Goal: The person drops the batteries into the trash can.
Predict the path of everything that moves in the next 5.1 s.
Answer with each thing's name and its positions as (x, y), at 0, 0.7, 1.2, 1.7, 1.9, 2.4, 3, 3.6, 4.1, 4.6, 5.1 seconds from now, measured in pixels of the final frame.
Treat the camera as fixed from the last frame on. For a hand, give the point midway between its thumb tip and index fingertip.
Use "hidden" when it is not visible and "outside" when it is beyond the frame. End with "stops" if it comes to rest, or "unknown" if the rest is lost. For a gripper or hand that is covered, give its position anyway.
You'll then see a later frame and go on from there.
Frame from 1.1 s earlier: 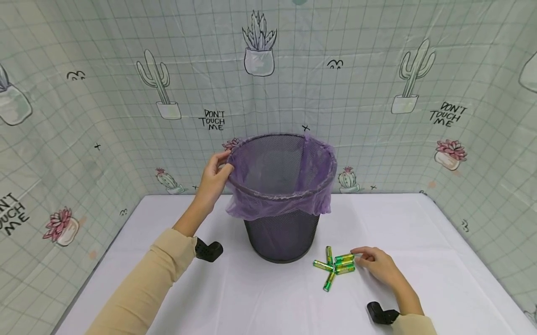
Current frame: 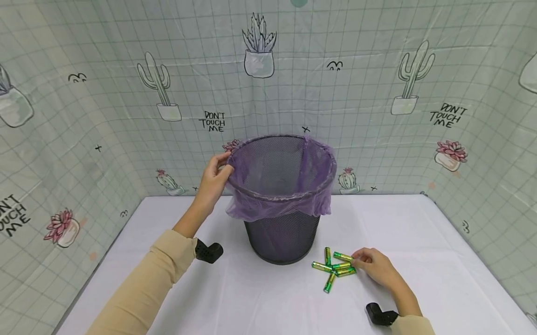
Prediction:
green and yellow battery: (343, 257) (352, 241) (345, 206) (325, 184) (320, 181) (308, 182) hidden hidden hidden hidden hidden
right hand: (352, 258) (357, 236) (352, 203) (330, 173) (323, 170) (310, 176) (312, 188) (317, 184) (344, 203) (345, 237) (338, 273)

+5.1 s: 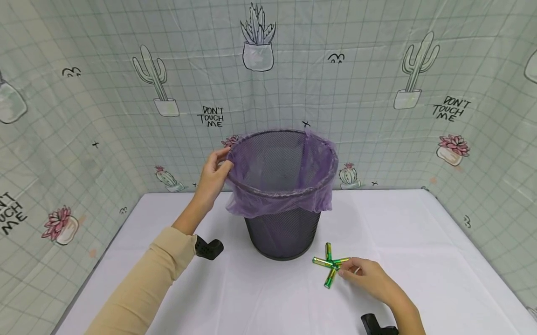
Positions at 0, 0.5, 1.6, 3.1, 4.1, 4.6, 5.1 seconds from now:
green and yellow battery: (330, 277) (330, 280) (336, 270) (327, 175) (296, 180) hidden hidden
right hand: (339, 269) (333, 281) (337, 269) (329, 168) (303, 161) (306, 161) (329, 182)

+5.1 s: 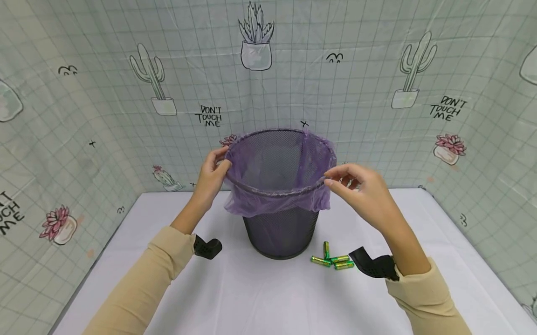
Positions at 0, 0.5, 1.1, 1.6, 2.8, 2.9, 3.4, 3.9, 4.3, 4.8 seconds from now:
green and yellow battery: (339, 260) (339, 260) (339, 260) (339, 260) (339, 255) (339, 253) (346, 248) (348, 214) (342, 191) (314, 175)
right hand: (327, 181) (344, 219) (339, 241) (344, 251) (347, 256) (347, 255) (351, 243) (353, 209) (345, 183) (316, 167)

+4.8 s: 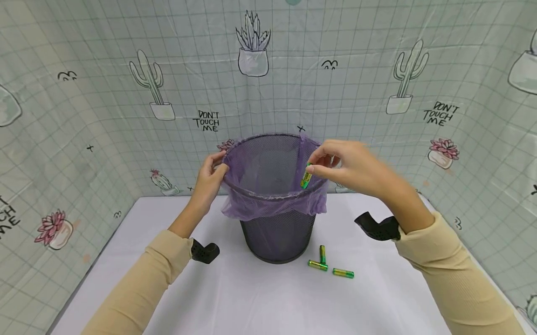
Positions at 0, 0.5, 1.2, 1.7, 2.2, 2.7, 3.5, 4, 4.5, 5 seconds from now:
green and yellow battery: (307, 178) (290, 174) hidden hidden hidden hidden hidden hidden hidden hidden
green and yellow battery: (343, 273) (343, 273) (343, 273) (343, 273) (343, 273) (343, 273) (341, 272) (341, 270) (340, 266) (334, 260)
right hand: (312, 170) (293, 168) (299, 175) (321, 194) (332, 223) (335, 248) (336, 269) (336, 270) (338, 267) (335, 255)

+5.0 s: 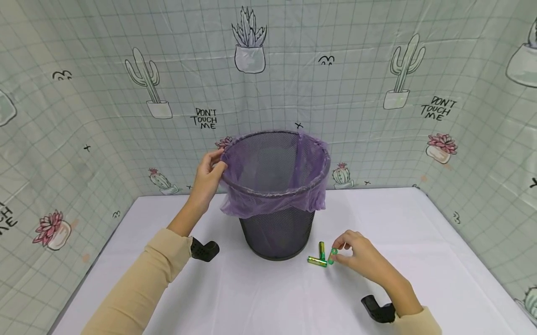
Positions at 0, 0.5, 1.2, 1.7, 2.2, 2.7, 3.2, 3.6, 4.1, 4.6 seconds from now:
green and yellow battery: (332, 256) (328, 236) (320, 198) (319, 169) (301, 173) hidden hidden hidden hidden hidden
green and yellow battery: (322, 250) (322, 250) (322, 250) (322, 250) (322, 250) (322, 250) (322, 250) (322, 250) (322, 250) (314, 262)
right hand: (334, 251) (331, 231) (324, 194) (324, 165) (310, 173) (323, 182) (330, 215) (326, 230) (321, 243) (322, 251)

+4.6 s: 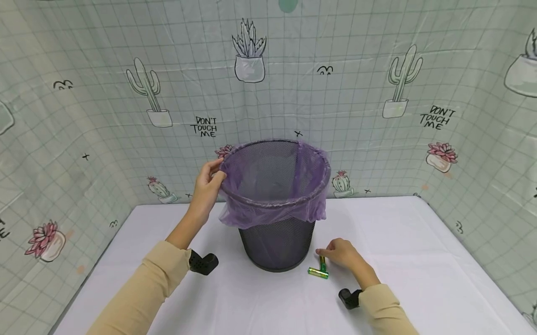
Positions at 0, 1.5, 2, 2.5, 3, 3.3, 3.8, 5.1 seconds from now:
green and yellow battery: (323, 262) (327, 263) (327, 243) (334, 218) (336, 186) (313, 178) (298, 192) hidden
right hand: (325, 252) (329, 255) (333, 238) (341, 214) (343, 182) (318, 175) (303, 181) (323, 237)

